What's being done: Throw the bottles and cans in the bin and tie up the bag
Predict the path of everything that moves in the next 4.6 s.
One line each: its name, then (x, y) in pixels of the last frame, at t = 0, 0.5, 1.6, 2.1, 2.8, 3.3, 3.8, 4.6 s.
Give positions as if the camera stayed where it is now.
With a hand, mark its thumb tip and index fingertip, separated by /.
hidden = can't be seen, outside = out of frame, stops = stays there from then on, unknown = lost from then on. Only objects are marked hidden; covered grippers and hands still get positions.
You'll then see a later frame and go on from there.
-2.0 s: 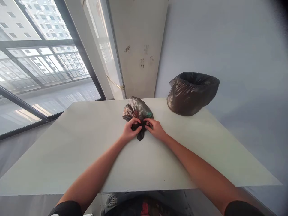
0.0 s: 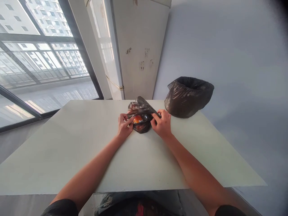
black plastic bag: (142, 113) (145, 114) (146, 114) (150, 114) (149, 113) (149, 112) (151, 115) (148, 116)
clear bottle with teal cap: hidden hidden hidden hidden (144, 124) (146, 123) (130, 117) (92, 106)
left hand: (130, 121)/(135, 116) (128, 121)/(121, 107) (130, 123)/(128, 109) (139, 124)/(138, 117) (143, 129)/(138, 116) (143, 127)/(140, 119) (134, 126)/(125, 115) (101, 113)/(90, 111)
right hand: (155, 118)/(152, 115) (164, 119)/(163, 111) (154, 119)/(156, 114) (163, 112)/(161, 111) (164, 110)/(163, 115) (163, 110)/(165, 117) (152, 117)/(152, 117) (160, 118)/(159, 113)

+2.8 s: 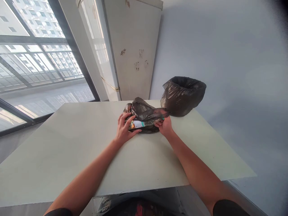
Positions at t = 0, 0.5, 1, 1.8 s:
clear bottle with teal cap: (140, 124) (142, 123) (126, 118) (88, 109)
left hand: (140, 130)/(135, 116) (139, 128)/(136, 120) (130, 127)/(122, 116) (97, 116)/(85, 113)
right hand: (160, 110)/(159, 114) (159, 110)/(161, 116) (149, 117)/(148, 117) (156, 118)/(155, 113)

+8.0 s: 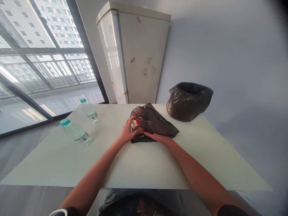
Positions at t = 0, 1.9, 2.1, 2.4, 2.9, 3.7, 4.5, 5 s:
black plastic bag: (153, 122) hidden hidden hidden (151, 124) (149, 126) (148, 129) (156, 133)
orange soda can: (135, 124) (111, 117) stops
orange soda can: hidden hidden hidden hidden hidden (146, 126) (150, 131) (101, 137)
right hand: (144, 133)/(145, 124) (106, 117)/(112, 114) (102, 117)/(110, 113) (113, 125)/(117, 129) (151, 121)/(150, 118) (150, 121)/(149, 119) (148, 137)/(151, 125) (98, 144)/(96, 132)

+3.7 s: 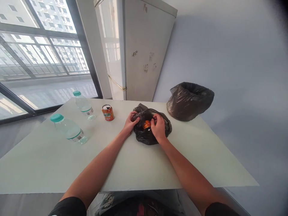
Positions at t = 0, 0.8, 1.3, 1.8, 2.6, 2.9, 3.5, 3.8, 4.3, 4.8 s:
black plastic bag: (151, 125) (149, 128) (158, 132) (151, 138) (155, 155) (159, 137) (148, 146) (151, 137) (152, 140) (141, 161)
orange soda can: (147, 125) (154, 130) (99, 135) (98, 139) stops
left hand: (140, 118)/(137, 114) (138, 116)/(138, 117) (144, 123)/(142, 121) (143, 128)/(142, 119) (140, 129)/(139, 123) (140, 126)/(141, 121) (129, 114)/(132, 118) (123, 113)/(125, 127) (119, 109)/(125, 121) (151, 146)/(154, 135)
right hand: (153, 119)/(151, 118) (153, 136)/(155, 124) (96, 143)/(94, 129) (144, 110)/(143, 108) (156, 134)/(152, 133) (173, 114)/(172, 113) (168, 119)/(166, 118) (180, 112)/(173, 115) (168, 119)/(167, 123) (156, 144)/(152, 142)

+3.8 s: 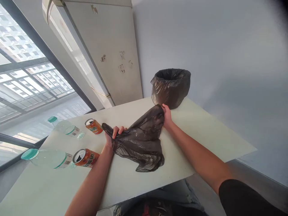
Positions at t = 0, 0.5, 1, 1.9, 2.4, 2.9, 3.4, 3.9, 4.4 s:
black plastic bag: (140, 139) (141, 142) (132, 168) (129, 171) (131, 164) (140, 138) (150, 155) (144, 162) (137, 161)
left hand: (104, 125)/(112, 137) (100, 122)/(111, 131) (141, 149)/(142, 136) (139, 145)/(145, 137) (140, 143)/(142, 146) (139, 154)/(139, 153) (127, 131)/(138, 125) (133, 126)/(137, 126) (138, 136)/(139, 142)
right hand: (162, 104)/(157, 109) (150, 115)/(152, 119) (142, 146)/(140, 144) (134, 148)/(137, 148) (148, 115)/(144, 110) (149, 111)/(150, 116) (139, 125)/(139, 126) (133, 132)/(133, 120) (143, 116)/(145, 120)

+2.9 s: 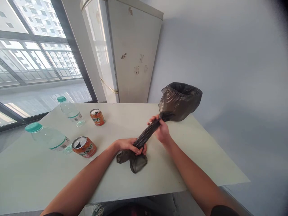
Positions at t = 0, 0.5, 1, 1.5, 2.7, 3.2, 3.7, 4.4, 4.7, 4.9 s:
black plastic bag: (143, 139) (150, 159) (142, 165) (136, 162) (153, 129) (140, 134) (144, 131) (147, 131) (148, 129) (148, 128)
left hand: (140, 154)/(139, 154) (133, 129)/(143, 126) (138, 126)/(140, 128) (142, 137)/(140, 143) (143, 138)/(137, 142) (136, 124)/(141, 139) (140, 139)/(142, 140) (137, 146)/(144, 140) (135, 141)/(140, 139) (136, 141)/(138, 140)
right hand: (158, 116)/(157, 121) (145, 127)/(144, 127) (138, 132)/(139, 120) (152, 119)/(151, 123) (176, 109)/(173, 115) (151, 126)/(146, 126) (154, 118)/(155, 118) (154, 118)/(154, 123) (156, 117)/(156, 121) (156, 116)/(156, 120)

